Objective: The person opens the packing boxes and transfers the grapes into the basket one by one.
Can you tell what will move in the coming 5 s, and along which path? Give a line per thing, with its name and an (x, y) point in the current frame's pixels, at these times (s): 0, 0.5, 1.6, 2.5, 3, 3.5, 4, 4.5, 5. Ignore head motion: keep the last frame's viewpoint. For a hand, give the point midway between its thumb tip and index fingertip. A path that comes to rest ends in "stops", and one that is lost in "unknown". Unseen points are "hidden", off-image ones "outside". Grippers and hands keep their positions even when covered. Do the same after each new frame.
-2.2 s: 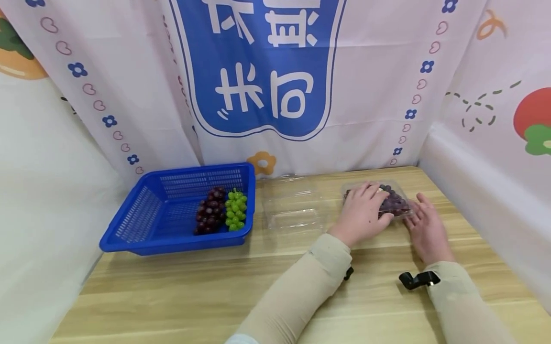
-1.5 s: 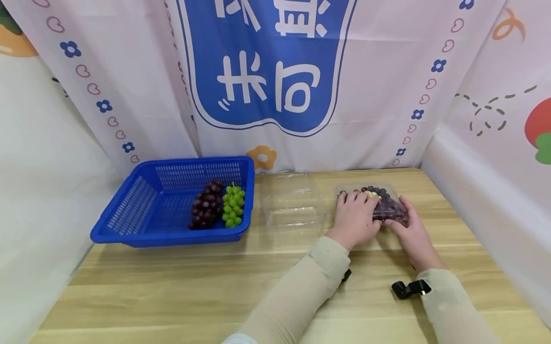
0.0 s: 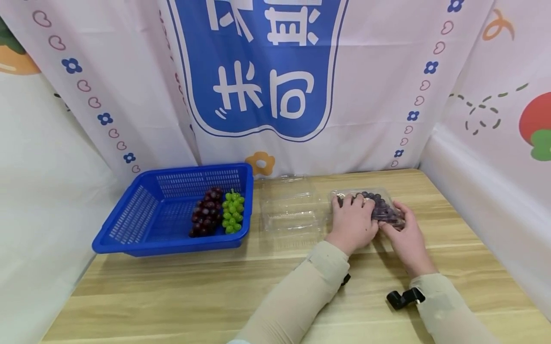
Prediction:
left hand: (367, 209) (368, 209) (369, 209) (356, 208) (357, 211) (356, 209) (356, 204) (346, 184) (344, 176)
right hand: (380, 209) (382, 211) (390, 209) (394, 209) (393, 209) (392, 211) (392, 210) (387, 211) (384, 212)

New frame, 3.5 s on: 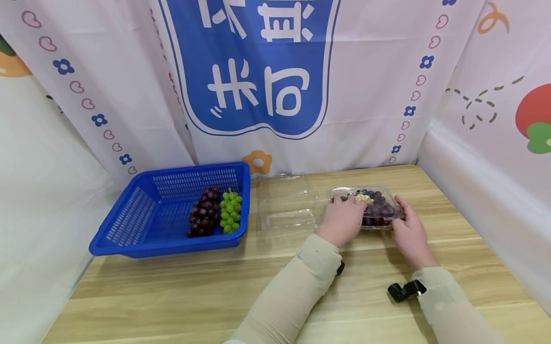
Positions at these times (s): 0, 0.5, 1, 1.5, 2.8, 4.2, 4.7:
left hand: (354, 206) (354, 201) (343, 181) (341, 174) (365, 213) (356, 203) (371, 218)
right hand: (390, 207) (390, 206) (385, 208) (382, 209) stops

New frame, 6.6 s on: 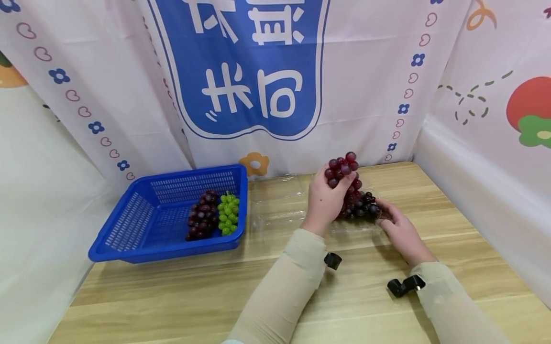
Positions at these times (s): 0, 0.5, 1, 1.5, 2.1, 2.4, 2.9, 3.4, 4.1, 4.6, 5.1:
large red grape bunch: (346, 183) (317, 172) (305, 169) (291, 176) (200, 154) (176, 168) (171, 198) (180, 218) (183, 221) (183, 222) (179, 224)
left hand: (342, 168) (292, 148) (279, 151) (273, 143) (186, 122) (171, 138) (172, 177) (182, 196) (182, 196) (181, 203) (183, 189)

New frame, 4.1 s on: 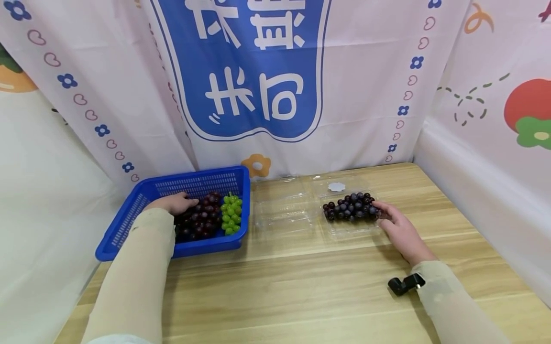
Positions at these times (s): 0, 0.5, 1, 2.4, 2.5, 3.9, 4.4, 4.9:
black grape bunch: (351, 207) (351, 207) (351, 207) (351, 207) (351, 207) (354, 209) (367, 204) (361, 189)
left hand: (185, 197) (184, 204) (187, 190) (334, 197) (338, 200) (367, 205) (369, 197) (346, 161)

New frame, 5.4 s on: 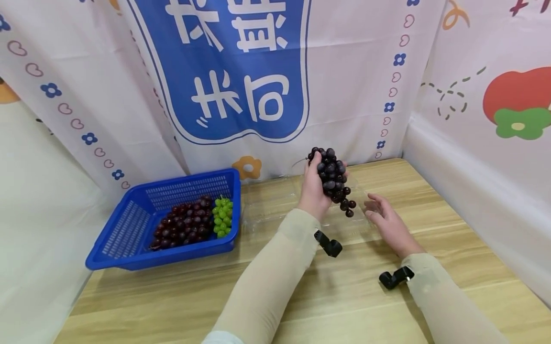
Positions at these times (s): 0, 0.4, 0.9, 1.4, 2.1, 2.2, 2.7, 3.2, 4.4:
black grape bunch: (333, 179) (310, 166) (252, 150) (212, 159) (156, 179) (151, 184) (142, 205) (151, 214) (150, 221)
left hand: (312, 151) (294, 133) (237, 118) (200, 128) (144, 152) (140, 158) (136, 184) (150, 197) (148, 201)

